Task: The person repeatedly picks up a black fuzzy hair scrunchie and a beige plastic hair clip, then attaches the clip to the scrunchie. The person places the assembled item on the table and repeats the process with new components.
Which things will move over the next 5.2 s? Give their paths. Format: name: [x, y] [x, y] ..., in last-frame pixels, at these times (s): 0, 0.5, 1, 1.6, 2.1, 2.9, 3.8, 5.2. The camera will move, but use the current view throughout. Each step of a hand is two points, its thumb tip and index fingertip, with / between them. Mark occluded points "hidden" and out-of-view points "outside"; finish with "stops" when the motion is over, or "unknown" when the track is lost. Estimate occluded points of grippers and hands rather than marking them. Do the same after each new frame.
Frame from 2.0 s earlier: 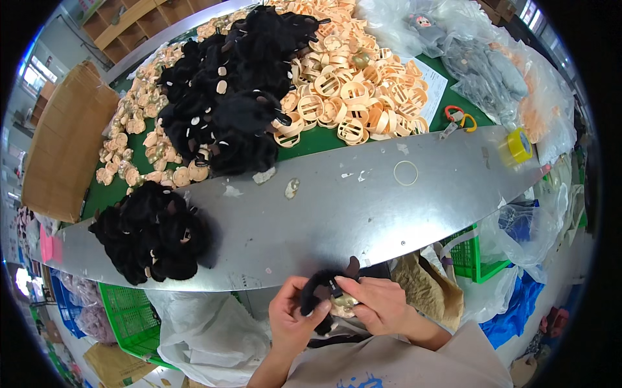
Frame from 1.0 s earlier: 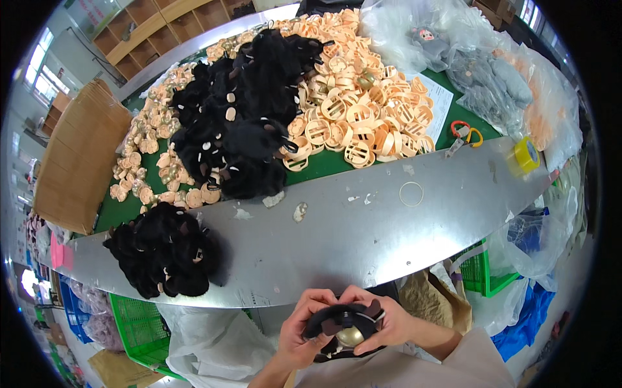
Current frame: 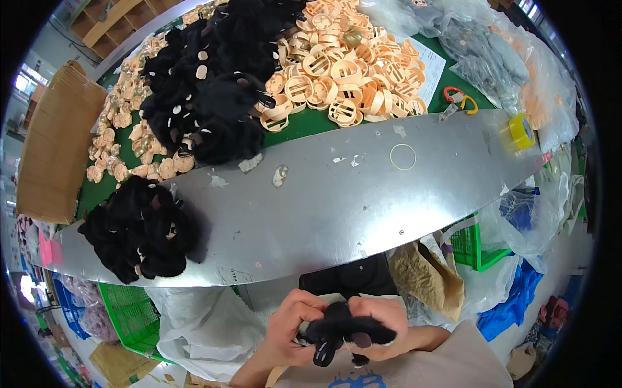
black fuzzy plush with horns: [345, 328] [338, 337] [328, 308] [327, 277] [344, 342] [287, 295] [331, 329] [316, 298]
left hand: [339, 339]/[324, 321] [320, 336]/[318, 322] [312, 313]/[295, 294] [339, 297]/[312, 282] [354, 347]/[322, 348] [306, 309]/[273, 291] [333, 314]/[313, 306] [314, 305]/[309, 294]
right hand: [342, 343]/[352, 326] [338, 350]/[345, 326] [338, 313]/[336, 301] [341, 287]/[347, 285] [347, 340]/[350, 330] [308, 316]/[297, 303] [329, 317]/[325, 299] [329, 312]/[318, 279]

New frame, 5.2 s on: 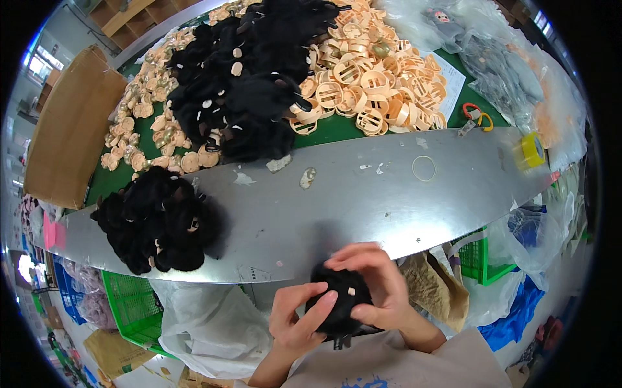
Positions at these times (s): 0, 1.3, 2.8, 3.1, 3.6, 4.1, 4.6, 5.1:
black fuzzy plush with horns: [339, 299] [323, 298] [314, 315] [310, 313] [308, 311] [312, 304] [318, 292] [316, 282]
left hand: [333, 307]/[334, 294] [327, 307]/[298, 285] [313, 317]/[296, 299] [308, 314]/[309, 303] [307, 310]/[309, 298] [298, 300]/[312, 288] [290, 291]/[290, 269] [284, 286]/[288, 274]
right hand: [353, 311]/[344, 280] [327, 312]/[333, 286] [321, 328]/[325, 306] [327, 315]/[333, 308] [323, 322]/[335, 319] [329, 313]/[338, 313] outside/[472, 355] outside/[416, 350]

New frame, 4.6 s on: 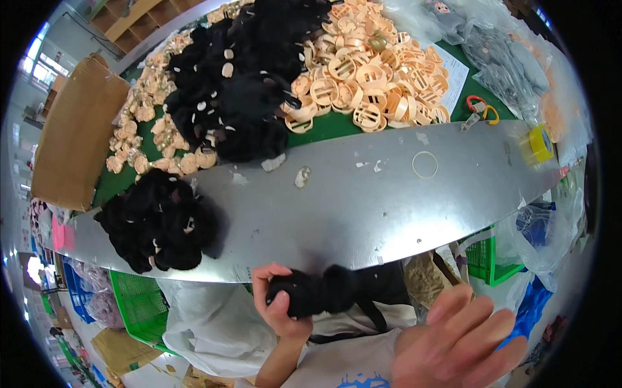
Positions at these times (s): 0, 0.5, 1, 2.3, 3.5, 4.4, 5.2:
black fuzzy plush with horns: [309, 293] [306, 283] [310, 292] [311, 307] [311, 312] [317, 274] [315, 344]
beige slotted plastic clip: [367, 116] [367, 116] [367, 116] [367, 116] [367, 116] [367, 115] [308, 325]
left hand: [279, 291]/[282, 269] [273, 286]/[279, 274] [302, 293]/[298, 270] [324, 313]/[308, 290] [280, 305]/[311, 298] [307, 286]/[299, 264] [312, 328]/[324, 305]
right hand: outside/[454, 378] outside/[385, 368] [308, 300]/[324, 287] [327, 309]/[328, 297] [320, 323]/[321, 285] [366, 126]/[384, 120] [344, 320]/[312, 307]

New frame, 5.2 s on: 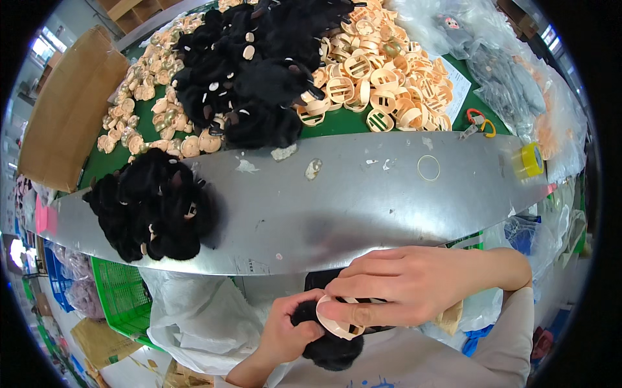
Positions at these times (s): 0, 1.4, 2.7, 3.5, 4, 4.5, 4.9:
black fuzzy plush with horns: [326, 339] [325, 307] [332, 231] [340, 223] [345, 228] [351, 229] [358, 232]
beige slotted plastic clip: [339, 317] [362, 310] hidden hidden hidden hidden hidden
left hand: [323, 323]/[334, 300] [343, 307]/[320, 286] [339, 237]/[330, 237] [348, 238]/[342, 237] [351, 234]/[342, 232] [357, 238]/[353, 240] [358, 244]/[354, 249]
right hand: [366, 312]/[338, 298] [341, 296]/[337, 296] [351, 234]/[337, 210] [369, 196]/[355, 218] [378, 208]/[353, 213] [378, 212]/[362, 232] [388, 214]/[370, 227]

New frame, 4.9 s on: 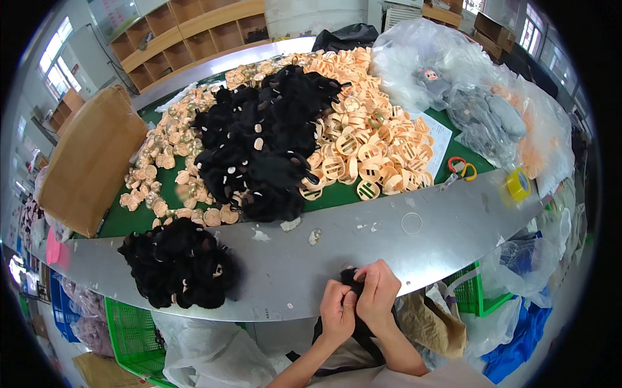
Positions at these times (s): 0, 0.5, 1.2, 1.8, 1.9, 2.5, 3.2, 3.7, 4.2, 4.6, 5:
black fuzzy plush with horns: [352, 281] [355, 280] [355, 288] [330, 304] [316, 302] [304, 297] [144, 254] [146, 265] stops
left hand: [352, 291]/[350, 295] [352, 287]/[342, 292] [360, 302]/[350, 304] [349, 314]/[335, 292] [327, 303]/[318, 288] [302, 299]/[285, 281] [149, 259]/[123, 246] [148, 272]/[127, 258] [142, 287]/[131, 278] [138, 294]/[130, 283] [212, 272]/[181, 243]
right hand: [372, 266]/[361, 277] [369, 279]/[368, 265] [384, 259]/[373, 272] [353, 283]/[356, 281] [347, 294]/[359, 284] [330, 309]/[338, 305] [398, 257]/[400, 262] [391, 263]/[393, 253] [393, 262]/[393, 256] stops

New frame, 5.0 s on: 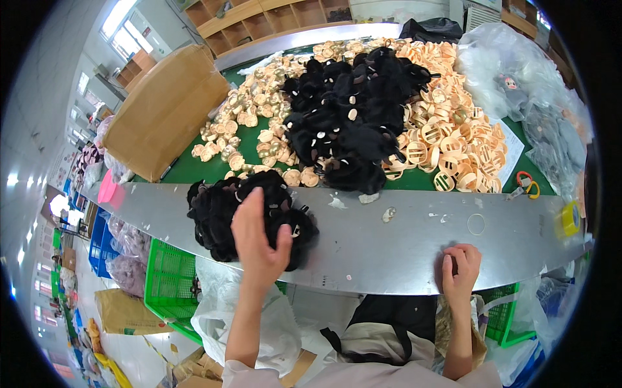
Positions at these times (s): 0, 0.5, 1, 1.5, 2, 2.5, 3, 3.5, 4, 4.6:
round beige and gold insert: hidden hidden [281, 163] [381, 244] [443, 267] [455, 275] [418, 276] [405, 301] [432, 301] [426, 298]
black fuzzy plush with horns: [354, 178] [354, 178] [354, 178] [354, 178] [354, 176] [362, 210] [383, 276] [395, 275] [374, 292] [375, 300]
left hand: [284, 229]/[260, 193] [306, 189]/[295, 176] [296, 177]/[285, 165] [374, 239]/[380, 217] [339, 183]/[336, 166] [352, 213]/[350, 198] [375, 281]/[372, 248] [389, 306]/[390, 279] [369, 285]/[372, 273] [383, 296]/[382, 281]
right hand: [449, 259]/[450, 254] [447, 261]/[448, 259] [447, 262]/[448, 260] [426, 273]/[422, 246] [437, 264]/[440, 248] [449, 278]/[446, 267] [396, 281]/[398, 277] [386, 296]/[391, 287] [437, 294]/[421, 284] [428, 294]/[411, 283]

